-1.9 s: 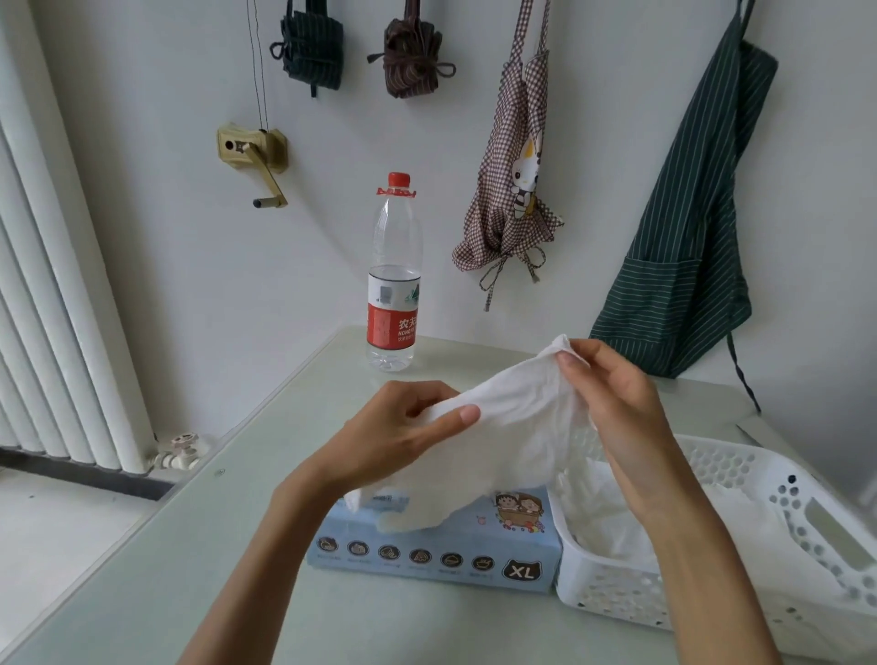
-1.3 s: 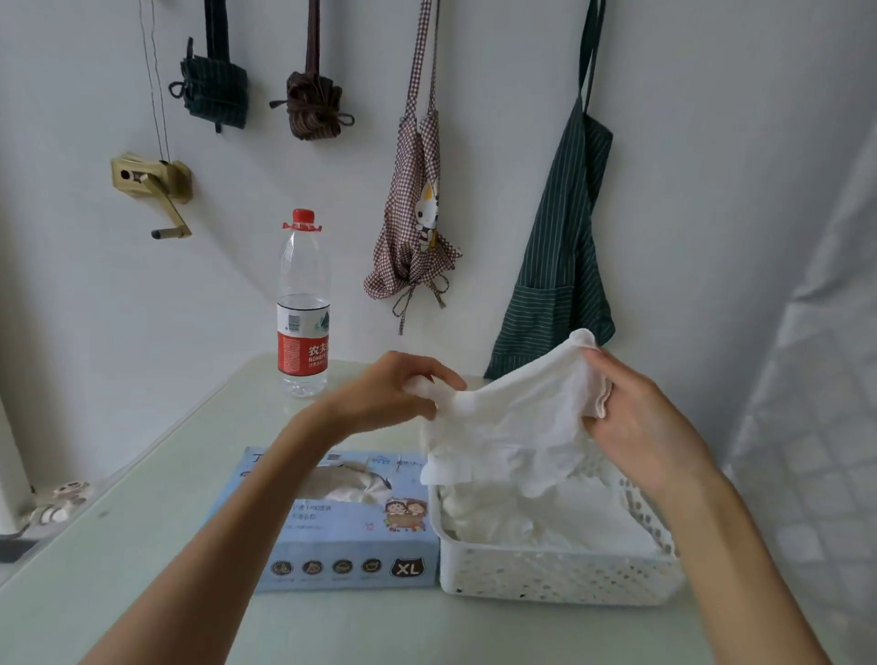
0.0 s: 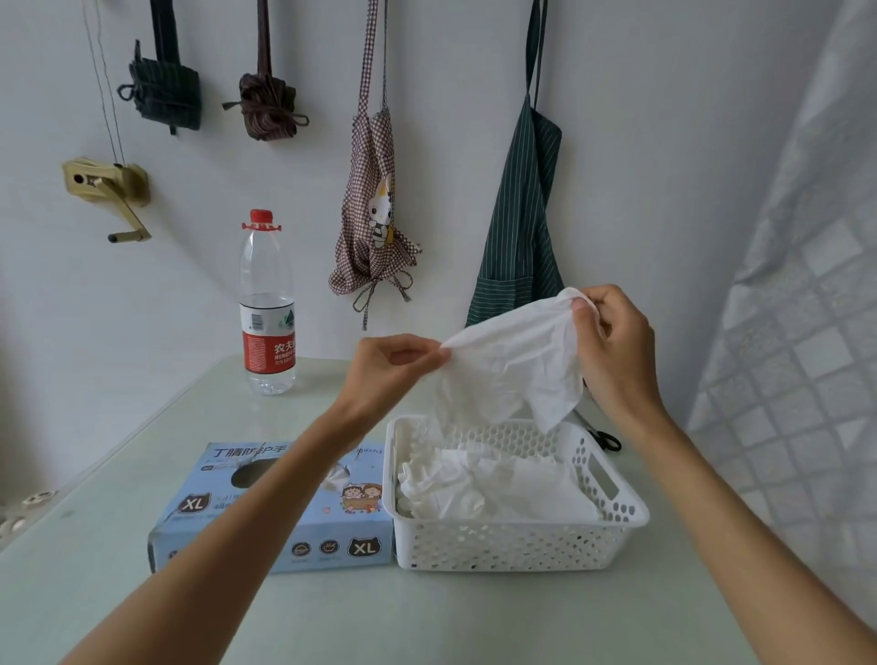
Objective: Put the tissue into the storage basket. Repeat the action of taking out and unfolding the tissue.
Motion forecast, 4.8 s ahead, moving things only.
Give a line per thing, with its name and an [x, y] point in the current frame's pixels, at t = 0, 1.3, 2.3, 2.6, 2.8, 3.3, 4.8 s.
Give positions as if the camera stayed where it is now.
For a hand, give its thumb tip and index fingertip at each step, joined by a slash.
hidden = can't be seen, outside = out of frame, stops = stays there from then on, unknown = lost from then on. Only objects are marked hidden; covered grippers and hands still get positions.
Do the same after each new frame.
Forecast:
white disposable glove: [511, 363] [485, 483] [432, 485] stops
white disposable glove: hidden hidden [301, 479] [282, 469] [278, 426] [274, 423] [412, 409]
left hand: [448, 354]/[449, 351] [436, 520]/[451, 458] [264, 504]/[254, 446] [271, 506]/[251, 446] [271, 507]/[253, 449] [273, 386]/[279, 389] [404, 368]/[402, 351]
right hand: [579, 299]/[568, 303] [522, 521]/[518, 460] [315, 477]/[308, 472] [298, 415]/[300, 417] [308, 353]/[303, 362] [268, 361]/[284, 334] [451, 354]/[445, 328]

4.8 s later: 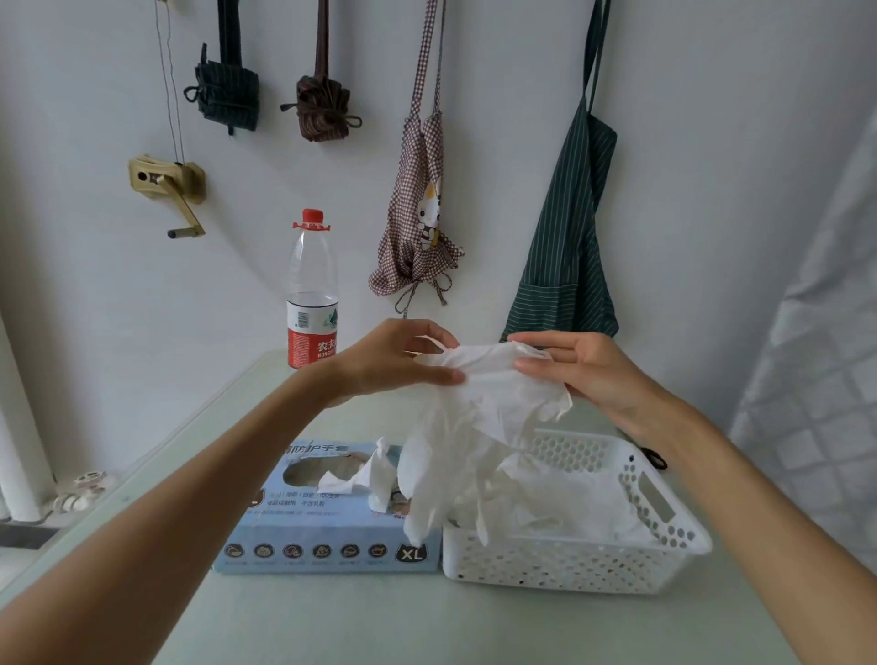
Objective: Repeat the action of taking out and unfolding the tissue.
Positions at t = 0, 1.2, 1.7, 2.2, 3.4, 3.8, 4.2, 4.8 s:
white disposable glove: [473, 418] [527, 475] [538, 493] [526, 498] [538, 496] stops
white disposable glove: [367, 474] [367, 474] [367, 474] [367, 474] [355, 464] [402, 417] [473, 416] [508, 443]
left hand: [463, 375]/[459, 358] [525, 412]/[513, 399] [508, 431]/[527, 421] [504, 531]/[512, 462] [301, 518]/[308, 453] [353, 465]/[346, 385] [417, 419]/[418, 432] [509, 387]/[504, 407]
right hand: [513, 364]/[506, 337] [604, 442]/[596, 425] [610, 452]/[599, 427] [553, 547]/[534, 478] [362, 441]/[378, 451] [402, 365]/[403, 379] [507, 354]/[489, 352] [514, 417]/[519, 390]

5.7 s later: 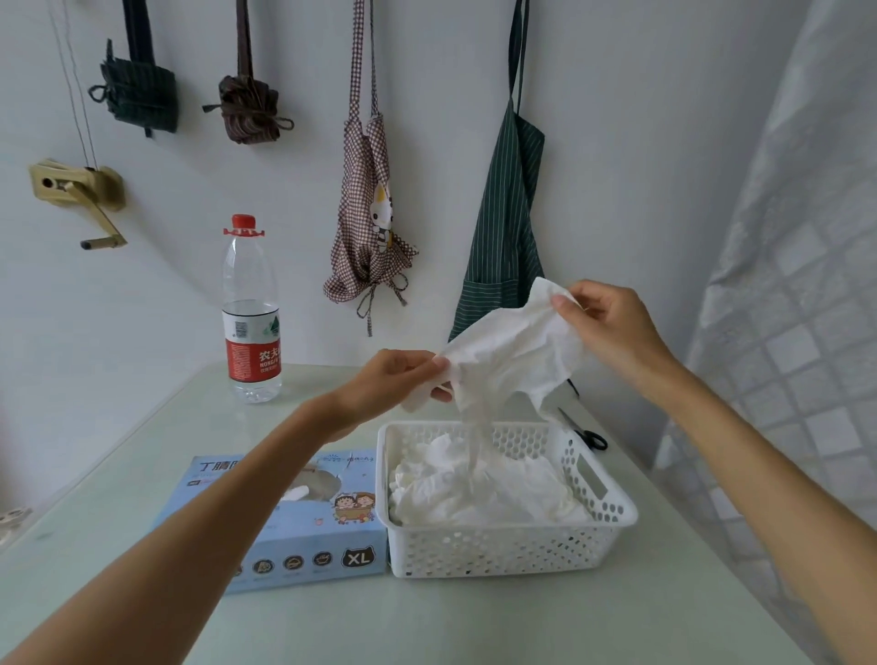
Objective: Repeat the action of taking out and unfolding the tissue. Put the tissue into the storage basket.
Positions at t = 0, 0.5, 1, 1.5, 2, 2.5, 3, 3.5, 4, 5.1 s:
white disposable glove: [504, 357] [440, 380] [479, 434] [464, 464] [480, 487] [477, 487] [462, 483] [461, 486] [460, 482] [472, 479]
left hand: [445, 361]/[462, 380] [360, 334]/[371, 341] [426, 384]/[421, 385] [429, 408]/[418, 408] [457, 429]/[460, 408] [457, 467]/[458, 466] [410, 472]/[454, 439] [443, 465]/[462, 446] [426, 479]/[440, 448] [258, 519]/[243, 453]
right hand: [553, 293]/[549, 313] [499, 350]/[488, 380] [535, 398]/[526, 406] [526, 428]/[522, 435] [562, 491]/[550, 455] [515, 490]/[494, 451] [495, 489]/[455, 454] [492, 478]/[468, 456] [485, 515]/[486, 503] [280, 454]/[284, 453]

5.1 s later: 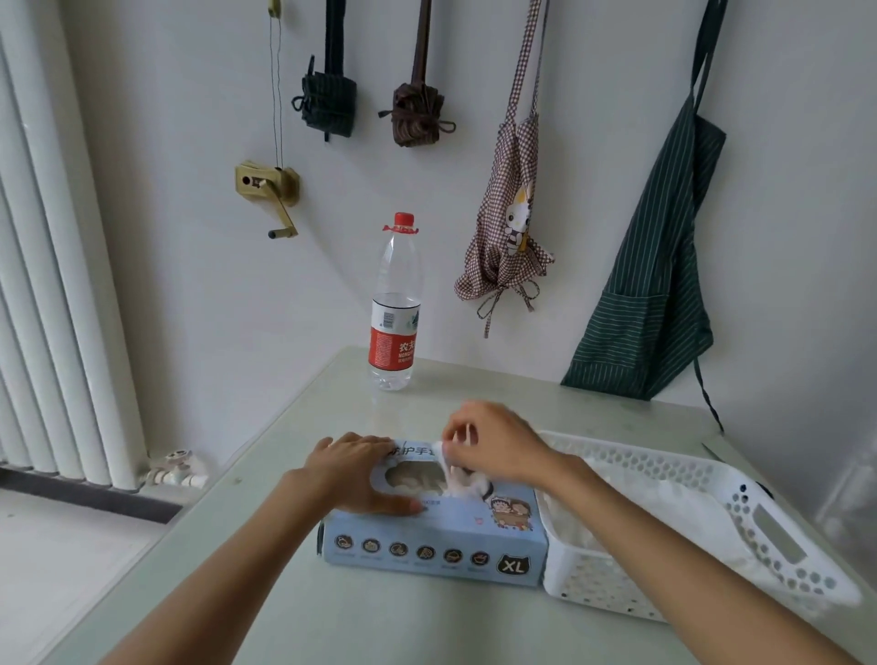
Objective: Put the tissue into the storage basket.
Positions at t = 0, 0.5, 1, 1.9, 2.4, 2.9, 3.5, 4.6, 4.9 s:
white disposable glove: [463, 477] [471, 466] [459, 469] [456, 481] [444, 488] [453, 490] [435, 481] [461, 467] [438, 464]
left hand: [421, 504]/[398, 437] [425, 501]/[399, 449] [434, 437]/[423, 440] [443, 443]/[451, 434] [380, 448]/[379, 434] [453, 451]/[454, 430] [427, 443]/[426, 435] [461, 461]/[462, 417] [416, 465]/[417, 440]
right hand: [442, 445]/[443, 445] [466, 403]/[467, 406] [431, 399]/[421, 396] [483, 477]/[477, 445] [485, 520]/[474, 467] [487, 519]/[476, 465] [462, 475]/[465, 470] [463, 429]/[471, 423] [479, 418]/[475, 414]

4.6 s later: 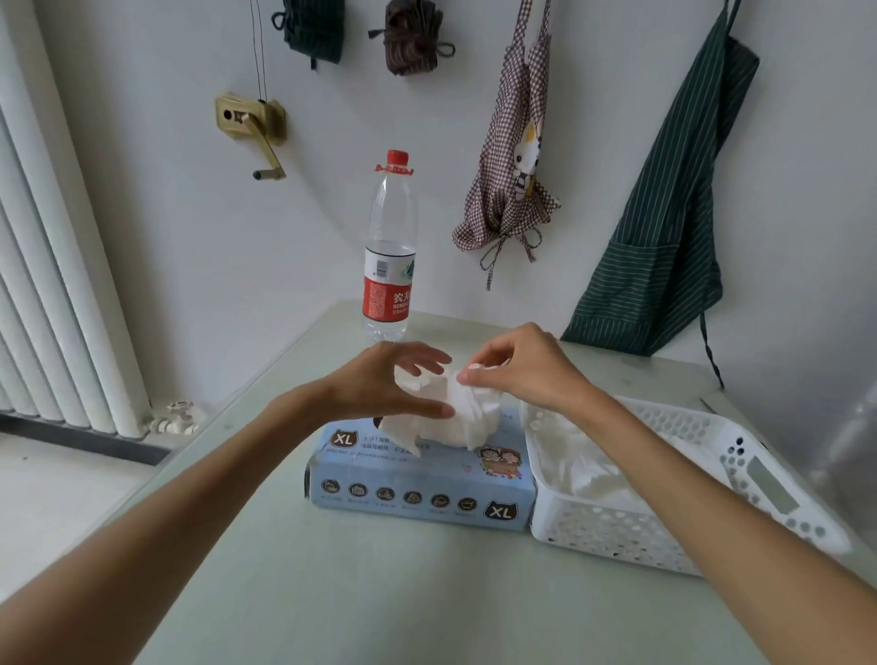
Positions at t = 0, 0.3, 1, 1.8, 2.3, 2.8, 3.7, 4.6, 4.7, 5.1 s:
white disposable glove: [449, 415] [427, 413] [428, 424] [438, 425] [435, 423] [434, 428] [513, 420] [546, 426] [545, 451] [518, 460]
white disposable glove: hidden hidden hidden hidden hidden hidden [413, 427] [436, 428] [438, 428] [428, 423]
left hand: [450, 409]/[453, 365] [404, 413]/[406, 389] [461, 433]/[471, 397] [477, 397]/[459, 391] [458, 399]/[451, 391] [438, 403]/[445, 373] [413, 404]/[438, 384] [425, 419]/[439, 400] [422, 419]/[435, 401] [440, 380]/[464, 356]
right hand: [453, 377]/[461, 372] [470, 366]/[467, 363] [462, 432]/[475, 424] [487, 387]/[488, 380] [467, 419]/[483, 351] [488, 430]/[497, 416] [567, 405]/[551, 388] [546, 428]/[572, 403] [561, 451]/[571, 420] [529, 460]/[534, 436]

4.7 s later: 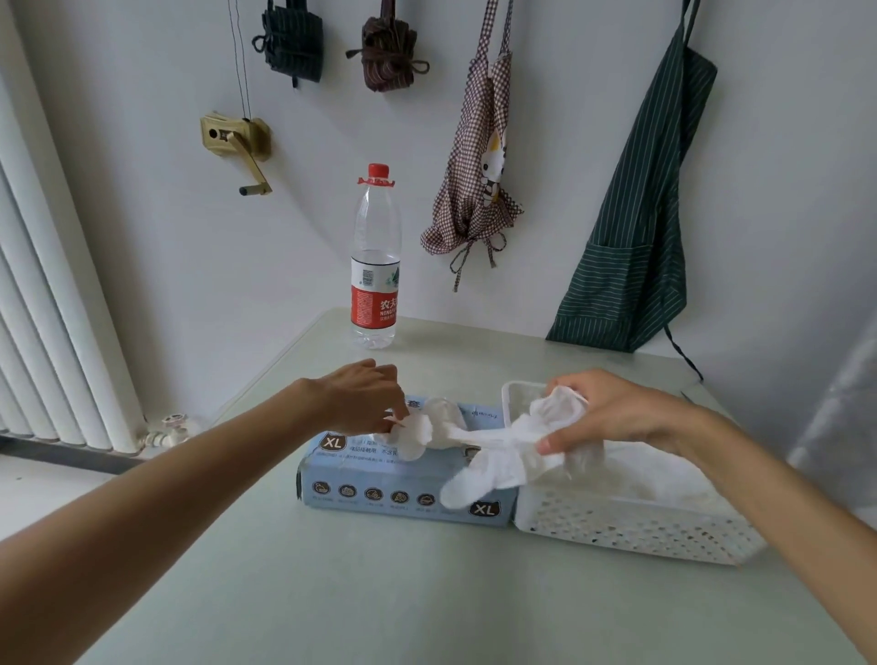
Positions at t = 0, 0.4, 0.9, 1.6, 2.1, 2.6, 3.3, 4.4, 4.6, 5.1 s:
white disposable glove: [521, 444] [498, 454] [552, 404] [579, 404] [608, 396] [678, 377] [608, 349] [613, 453] [615, 459] [603, 463]
left hand: [407, 420]/[420, 403] [422, 381]/[445, 359] [428, 450]/[432, 408] [542, 373]/[532, 350] [552, 365]/[565, 356] [652, 359]/[645, 353] [509, 285]/[531, 278] [582, 394]/[590, 388] [612, 469]/[617, 424] [579, 497]/[578, 430]
right hand: [535, 444]/[544, 414] [507, 454]/[512, 432] [552, 399]/[555, 373] [570, 373]/[582, 357] [668, 306]/[661, 328] [709, 298]/[706, 317] [628, 293]/[627, 322] [673, 421]/[670, 391] [627, 477]/[616, 429] [636, 503]/[613, 439]

